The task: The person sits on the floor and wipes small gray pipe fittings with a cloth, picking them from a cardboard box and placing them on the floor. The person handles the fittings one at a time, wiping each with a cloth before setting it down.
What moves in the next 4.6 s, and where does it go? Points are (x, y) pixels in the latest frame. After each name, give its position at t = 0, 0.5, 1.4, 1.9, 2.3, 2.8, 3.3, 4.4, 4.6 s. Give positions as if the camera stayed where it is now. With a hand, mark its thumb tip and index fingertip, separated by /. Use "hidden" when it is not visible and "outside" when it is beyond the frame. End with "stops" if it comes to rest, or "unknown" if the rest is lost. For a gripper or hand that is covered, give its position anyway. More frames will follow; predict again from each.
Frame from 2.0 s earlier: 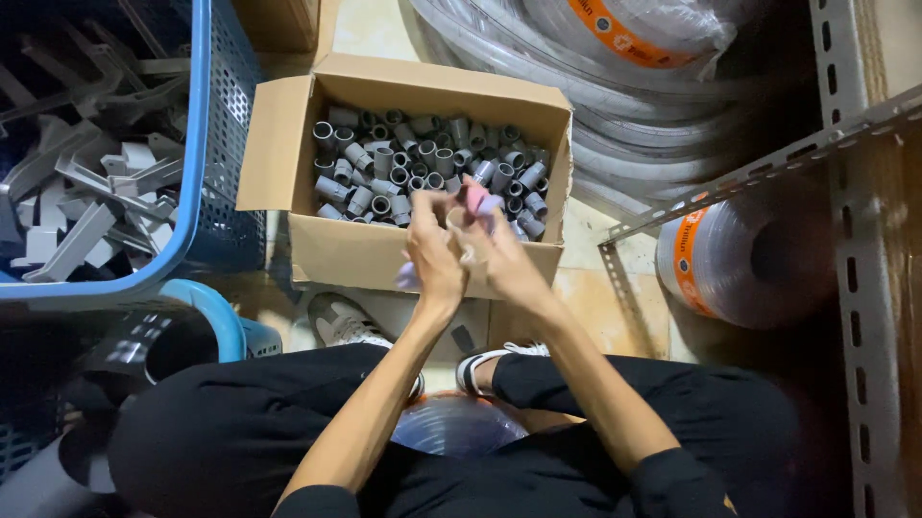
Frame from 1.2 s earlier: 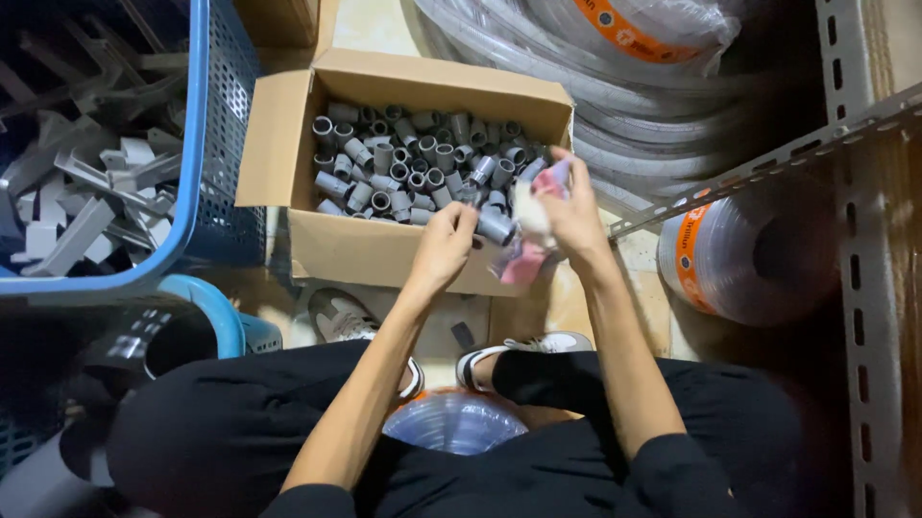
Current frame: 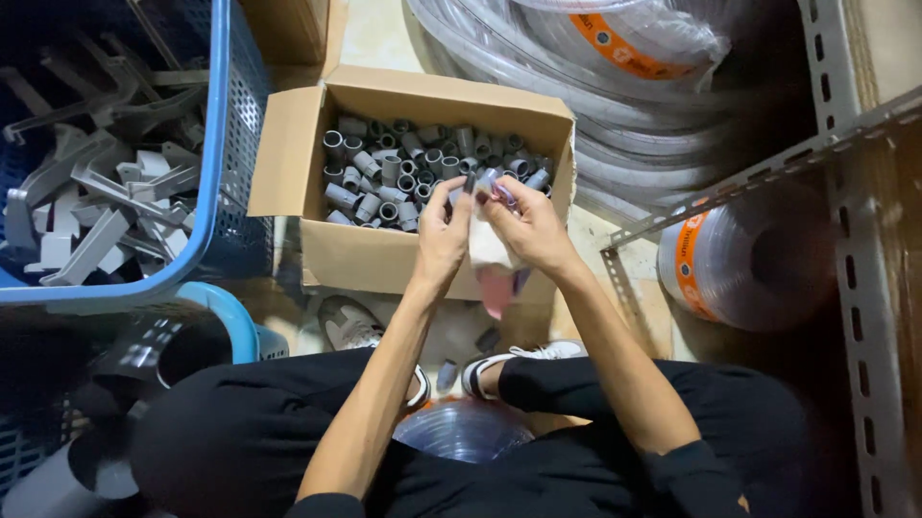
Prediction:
pink, purple and white cloth: (491, 248) (502, 196) (535, 212) (500, 217) (490, 218) (441, 214) (438, 202) (441, 156) (442, 184)
small gray pipe fitting: (461, 199) hidden hidden (515, 195) (499, 206) (478, 220) (489, 271) hidden hidden
left hand: (467, 194)/(474, 184) (486, 203)/(499, 209) (540, 250)/(510, 229) (518, 215)/(511, 190) (458, 191)/(482, 214) (445, 189)/(465, 210) (399, 184)/(405, 189) (454, 212)/(467, 216) (451, 212)/(464, 216)
right hand: (482, 207)/(479, 203) (515, 185)/(520, 165) (529, 178)/(540, 201) (542, 191)/(525, 186) (466, 227)/(493, 235) (460, 231)/(479, 198) (490, 285)/(508, 275) (444, 171)/(458, 159) (455, 203)/(463, 169)

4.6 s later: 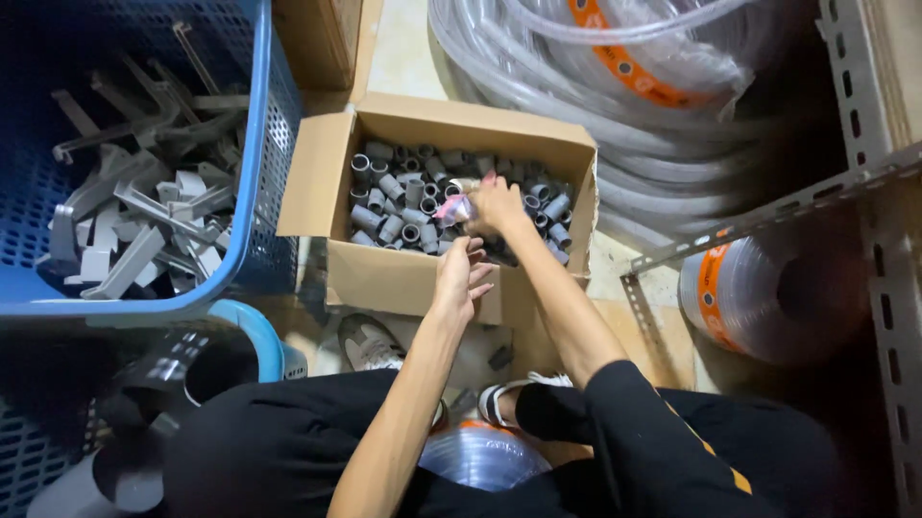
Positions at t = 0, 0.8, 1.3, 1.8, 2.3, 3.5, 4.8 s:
pink, purple and white cloth: (458, 204) (543, 242) (495, 241) (506, 257) (555, 257) (519, 254) (512, 229)
small gray pipe fitting: hidden (515, 230) (523, 245) (531, 262) (540, 279) (495, 246) (489, 215)
left hand: (467, 235)/(480, 238) (500, 223)/(500, 212) (504, 223)/(501, 212) (511, 235)/(500, 194) (573, 284)/(547, 232) (512, 229)/(505, 235) (482, 212)/(492, 197)
right hand: (471, 223)/(479, 189) (520, 226)/(519, 228) (565, 233)/(506, 221) (513, 248)/(505, 234) (576, 238)/(558, 226) (512, 230)/(504, 253) (528, 201)/(514, 206)

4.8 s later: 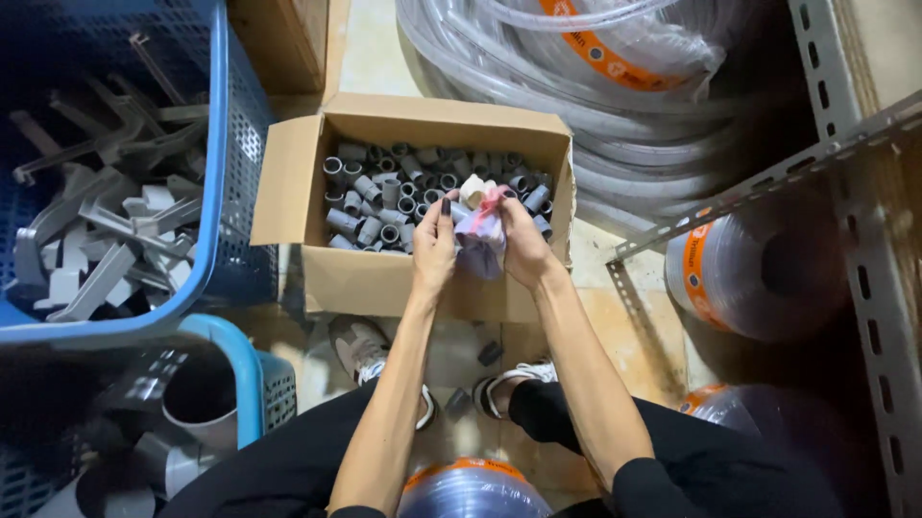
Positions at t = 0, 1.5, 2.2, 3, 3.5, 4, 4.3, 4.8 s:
pink, purple and white cloth: (480, 223) (497, 233) (508, 331) (506, 345) (472, 216) (470, 198) (488, 191) (526, 253)
small gray pipe fitting: (457, 211) hidden (479, 324) (477, 370) stops
left hand: (451, 209)/(460, 193) (499, 264)/(491, 232) (493, 325)/(482, 307) (472, 301)/(469, 337) (459, 235)/(466, 233) (464, 227)/(465, 221) (463, 232)/(464, 223) (489, 258)/(499, 273)
right hand: (493, 194)/(479, 200) (509, 226)/(507, 236) (498, 293)/(497, 303) (483, 304)/(490, 308) (472, 195)/(482, 188) (476, 197)/(478, 179) (488, 190)/(502, 178) (547, 221)/(543, 248)

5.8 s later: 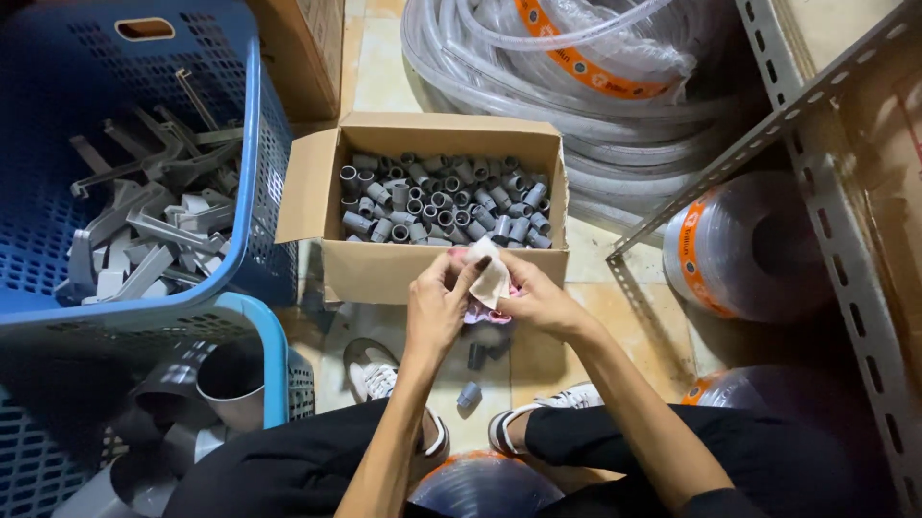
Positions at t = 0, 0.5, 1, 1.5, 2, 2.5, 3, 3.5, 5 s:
pink, purple and white cloth: (487, 282) (494, 303) (490, 301) (494, 282) (533, 281) (502, 293) (483, 333) (442, 202) (469, 245)
small gray pipe fitting: hidden (450, 275) (469, 297) (465, 262) (497, 277) (464, 293) (472, 335) (479, 376) (479, 376)
left hand: (488, 264)/(477, 282) (477, 269)/(452, 269) (459, 260)/(484, 265) (460, 242)/(459, 240) (514, 275)/(496, 264) (454, 285)/(449, 274) (463, 276)/(461, 280) (451, 255)/(453, 254) (451, 235)/(461, 235)
right hand: (476, 310)/(474, 276) (475, 317)/(493, 321) (480, 291)/(492, 288) (519, 227)/(479, 251) (508, 259)/(487, 268) (470, 293)/(476, 301) (459, 335)/(485, 329) (444, 217)/(451, 200) (491, 246)/(481, 209)

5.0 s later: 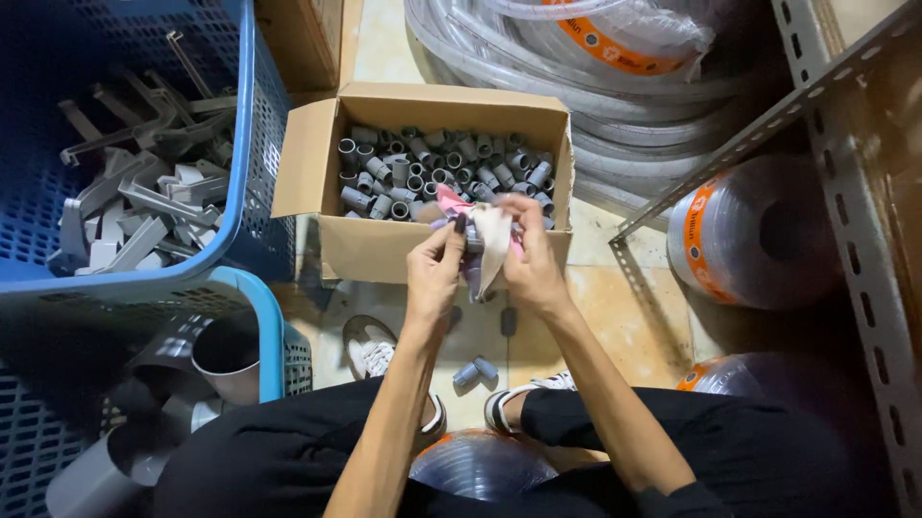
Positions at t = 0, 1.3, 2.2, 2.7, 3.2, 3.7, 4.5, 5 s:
pink, purple and white cloth: (483, 237) (502, 282) (500, 275) (509, 270) (493, 240) (511, 267) (503, 273) (520, 268)
small gray pipe fitting: (470, 233) hidden (480, 233) (481, 242) (482, 252) (479, 256) hidden hidden
left hand: (464, 226)/(473, 226) (496, 248)/(489, 257) (486, 244)/(478, 228) (498, 244)/(488, 219) (500, 255)/(479, 236) (509, 261)/(510, 238) (509, 250)/(512, 263) (495, 313)/(486, 309)
right hand: (506, 238)/(496, 200) (499, 233)/(494, 244) (508, 223)/(491, 247) (510, 226)/(501, 234) (504, 228)/(496, 225) (521, 222)/(490, 209) (500, 243)/(491, 238) (506, 220)/(514, 216)

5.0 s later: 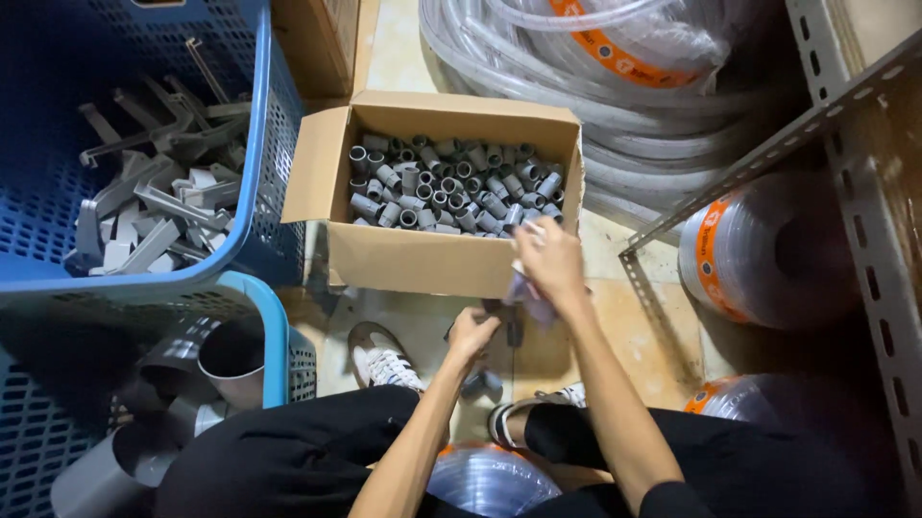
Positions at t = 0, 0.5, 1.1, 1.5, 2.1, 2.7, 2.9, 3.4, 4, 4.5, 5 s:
pink, purple and white cloth: (527, 281) (510, 221) (509, 280) (483, 247) (488, 248) (496, 287) (496, 280) (566, 221) (509, 242) (513, 257) (512, 268)
small gray pipe fitting: hidden hidden (474, 230) hidden hidden (488, 246) (492, 228) (470, 230) hidden hidden hidden
left hand: (500, 323)/(491, 318) (479, 306)/(476, 311) (459, 223)/(468, 226) (466, 240)/(465, 239) (485, 246)/(491, 239) (476, 237)/(460, 210) (479, 223)/(483, 219) (455, 226)/(454, 234) (480, 232)/(483, 212) (522, 263)/(502, 232) (524, 266)/(521, 275)
right hand: (515, 232)/(524, 228) (476, 201)/(473, 198) (543, 224)/(528, 209) (543, 226)/(488, 221) (483, 249)/(497, 230) (510, 241)/(479, 270) (508, 231)/(495, 273) (578, 225)/(561, 215) (500, 245)/(510, 249) (545, 242)/(529, 239) (556, 225)/(500, 243)

